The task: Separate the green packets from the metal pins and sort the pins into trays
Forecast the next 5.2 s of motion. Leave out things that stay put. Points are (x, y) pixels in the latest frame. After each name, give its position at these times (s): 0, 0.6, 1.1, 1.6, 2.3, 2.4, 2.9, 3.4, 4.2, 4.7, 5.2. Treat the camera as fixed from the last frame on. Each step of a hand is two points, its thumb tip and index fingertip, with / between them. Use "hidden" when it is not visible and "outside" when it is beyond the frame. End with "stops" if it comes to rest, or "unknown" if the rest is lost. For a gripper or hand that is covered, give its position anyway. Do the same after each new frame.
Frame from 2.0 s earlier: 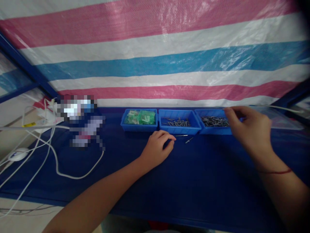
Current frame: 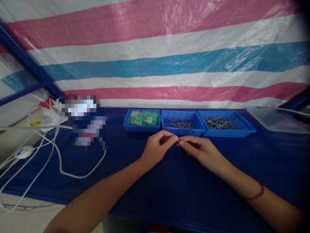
thin metal pin: (178, 140) (198, 121) hidden hidden hidden hidden hidden hidden hidden hidden hidden
thin metal pin: (194, 142) (194, 142) (194, 142) (187, 143) (178, 144) (177, 143) (176, 141) (180, 136) hidden hidden hidden
left hand: (178, 139)/(176, 140) (181, 146)/(182, 142) (181, 150)/(185, 150) (181, 150)/(185, 149) (178, 141)/(177, 137) (177, 139)/(176, 137) (176, 138)/(176, 138) (177, 139)/(177, 136) (177, 143)/(180, 141) (190, 162)/(191, 149) (185, 159)/(187, 142)
right hand: (179, 143)/(176, 145) (208, 124)/(205, 123) (204, 137)/(198, 137) (191, 145)/(188, 145) (180, 147)/(181, 148) (179, 146)/(181, 147) (178, 145)/(176, 149) (185, 138)/(184, 140) (213, 120)/(214, 125) (173, 159)/(173, 157) unknown

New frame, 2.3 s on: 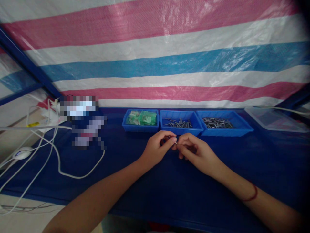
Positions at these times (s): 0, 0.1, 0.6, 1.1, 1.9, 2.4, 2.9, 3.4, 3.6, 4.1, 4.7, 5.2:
small blue tray: (140, 122) (140, 122) (140, 122) (140, 122) (140, 122) (140, 122) (140, 122) (139, 122) (139, 123) (135, 146) (170, 156) (192, 154)
bunch of green packets: (141, 118) (141, 118) (141, 118) (141, 118) (141, 118) (141, 118) (141, 118) (142, 118) (142, 120) (136, 144) (166, 154) (168, 152)
thin metal pin: (176, 143) (176, 142) (174, 141) (178, 136) hidden hidden hidden hidden hidden hidden hidden hidden
left hand: (176, 140)/(176, 137) (175, 139)/(174, 137) (175, 138)/(174, 137) (175, 139)/(175, 135) (175, 142)/(178, 141) (188, 161)/(189, 149) (183, 158)/(185, 142) (141, 129)/(138, 122) (138, 130)/(137, 126) (133, 162)/(131, 139) (159, 170)/(152, 134) (169, 161)/(168, 139)
right hand: (178, 147)/(179, 148) (177, 145)/(179, 146) (176, 144)/(174, 148) (183, 137)/(182, 139) (210, 119)/(212, 124) (172, 158)/(171, 157) unknown

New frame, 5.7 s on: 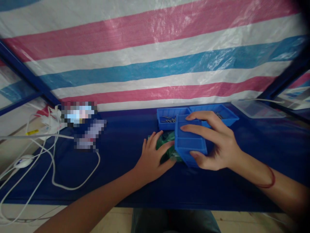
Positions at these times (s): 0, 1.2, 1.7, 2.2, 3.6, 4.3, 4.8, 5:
small blue tray: (191, 140) (157, 112) (128, 126) (138, 119) stops
bunch of green packets: (168, 146) (176, 153) (180, 149) (180, 149) (179, 145) stops
left hand: (175, 162)/(174, 143) (143, 139)/(143, 136) (119, 133)/(123, 130) (129, 127)/(133, 123) (176, 159)/(177, 143) (177, 158)/(178, 145) (177, 160)/(175, 145) (177, 161)/(179, 143)
right hand: (188, 150)/(182, 130) (181, 187)/(186, 131) (174, 175)/(162, 147) (183, 172)/(174, 145) (205, 155)/(187, 143) (182, 153)/(177, 137) (188, 152)/(183, 138) (186, 135)/(180, 127)

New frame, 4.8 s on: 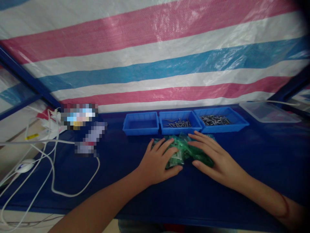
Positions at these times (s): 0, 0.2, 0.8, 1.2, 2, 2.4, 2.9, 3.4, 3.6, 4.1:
medium blue tray: (180, 122) (180, 122) (178, 122) (182, 117) (197, 122) (217, 119) (218, 127) (211, 134) (201, 135) (186, 138)
bunch of green packets: (182, 151) (183, 152) (188, 154) stops
bunch of silver metal pins: (179, 124) (179, 124) (174, 123) (178, 119) (194, 126) (212, 121) (201, 134) (197, 140) hidden hidden
left hand: (182, 170)/(179, 152) (182, 170)/(183, 151) (182, 172)/(182, 154) (182, 164)/(175, 140) (190, 144)/(175, 130) (187, 163)/(176, 119) (176, 151)/(178, 136) (172, 144)/(178, 129) (181, 156)/(187, 138) (187, 161)/(183, 145)
right hand: (194, 161)/(188, 145) (191, 142)/(185, 134) (181, 132)/(178, 129) (188, 131)/(182, 126) (208, 138)/(230, 94) (238, 119)/(221, 105) (231, 134)/(229, 101) (206, 151)/(197, 113) (194, 156)/(183, 117) (180, 153)/(168, 120)

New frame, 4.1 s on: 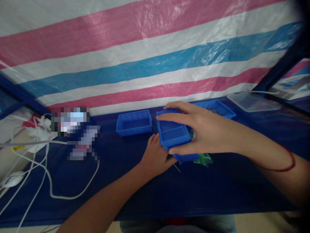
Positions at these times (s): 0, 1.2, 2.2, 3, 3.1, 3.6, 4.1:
medium blue tray: (176, 135) (200, 111) (170, 111) (170, 115) stops
left hand: (181, 156)/(176, 141) (185, 159)/(185, 148) (202, 189)/(201, 191) (183, 156)/(185, 155) (183, 156)/(185, 154) (184, 157)/(183, 144) (150, 130)/(146, 131)
right hand: (172, 150)/(158, 118) (193, 118)/(183, 78) (180, 116)/(179, 107) (183, 121)/(174, 121) (183, 121)/(175, 122) (184, 123)/(174, 125) (180, 125)/(170, 123)

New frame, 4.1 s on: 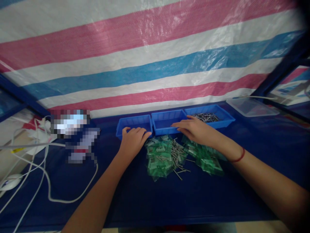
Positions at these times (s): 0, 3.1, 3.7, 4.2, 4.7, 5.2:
medium blue tray: (170, 122) (164, 129) stops
large blue tray: (209, 117) (221, 111) (185, 129) (183, 131) (189, 133) (194, 134)
bunch of dark metal pins: (206, 118) (216, 113) (176, 142) (175, 143) (178, 146) (180, 150)
left hand: (150, 133)/(146, 134) (169, 152)/(169, 144) (179, 159)/(178, 139) (174, 153)/(177, 140) (173, 154)/(177, 139) (186, 170)/(185, 148)
right hand: (180, 129)/(170, 127) (238, 96)/(237, 88) (185, 117)/(180, 106) (180, 120)/(175, 109) (186, 121)/(180, 109) (191, 124)/(183, 110)

